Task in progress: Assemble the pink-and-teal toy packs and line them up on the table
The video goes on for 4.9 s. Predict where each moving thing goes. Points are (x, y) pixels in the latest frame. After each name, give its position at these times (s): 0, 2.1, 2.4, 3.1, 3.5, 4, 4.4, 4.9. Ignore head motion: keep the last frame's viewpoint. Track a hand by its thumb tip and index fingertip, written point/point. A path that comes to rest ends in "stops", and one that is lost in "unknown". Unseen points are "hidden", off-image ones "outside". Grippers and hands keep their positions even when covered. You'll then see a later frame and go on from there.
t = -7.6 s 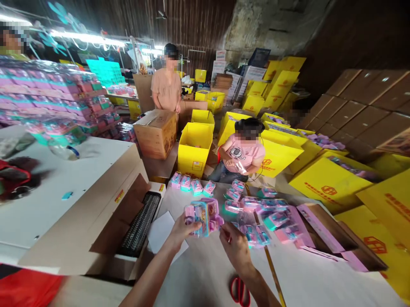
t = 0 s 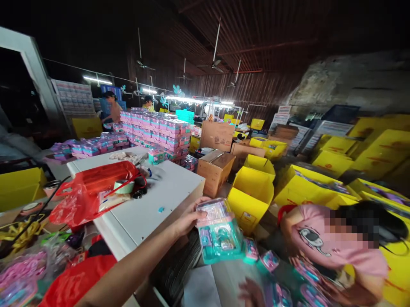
pink-and-teal house-shaped toy pack: (218, 230) outside outside outside outside outside outside outside

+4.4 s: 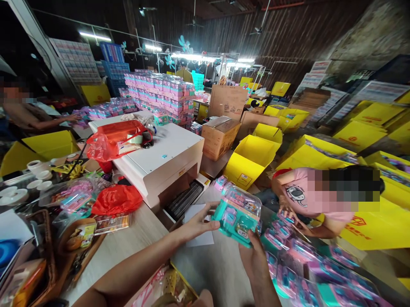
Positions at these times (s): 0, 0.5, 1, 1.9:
pink-and-teal house-shaped toy pack: (237, 216) (228, 220) (227, 227) (225, 244)
left hand: (221, 225)/(223, 206) (215, 229)/(216, 194) (217, 242)/(218, 203) (221, 221)/(217, 217)
right hand: (248, 227)/(248, 210) (236, 244)/(244, 216) (237, 237)/(240, 214) unknown

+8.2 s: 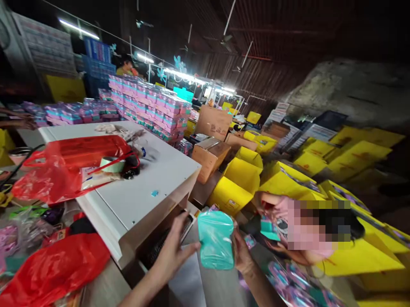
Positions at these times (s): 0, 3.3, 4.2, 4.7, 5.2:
pink-and-teal house-shaped toy pack: (216, 240) outside outside outside outside
left hand: (194, 238)/(186, 212) outside/(223, 295) outside outside/(222, 293) outside/(213, 298)

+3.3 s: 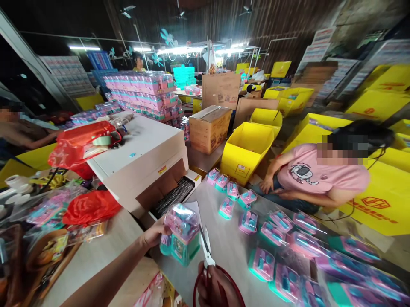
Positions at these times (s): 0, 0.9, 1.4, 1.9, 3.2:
pink-and-teal house-shaped toy pack: (181, 234) (176, 248) (175, 239) (182, 248) (173, 220)
red-handled scissors: (210, 266) (207, 280) (224, 298) outside (218, 293)
left hand: (170, 235)/(185, 215) (158, 263)/(184, 231) (161, 250)/(178, 212) (165, 251)/(181, 220) (159, 231)/(169, 207)
right hand: (213, 267)/(202, 270) (216, 273)/(195, 295) unknown

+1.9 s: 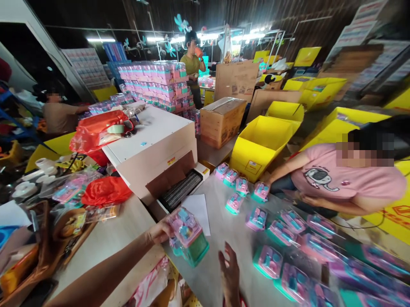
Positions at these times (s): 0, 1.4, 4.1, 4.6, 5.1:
pink-and-teal house-shaped toy pack: (188, 236) (180, 209) (198, 226) (203, 220) (202, 225)
red-handled scissors: (240, 301) (222, 283) hidden hidden hidden
left hand: (172, 237)/(188, 210) (167, 218)/(177, 196) (193, 208)/(193, 211) (190, 219)/(195, 219) (188, 216)/(192, 217)
right hand: (223, 253)/(224, 246) (199, 251)/(197, 266) unknown

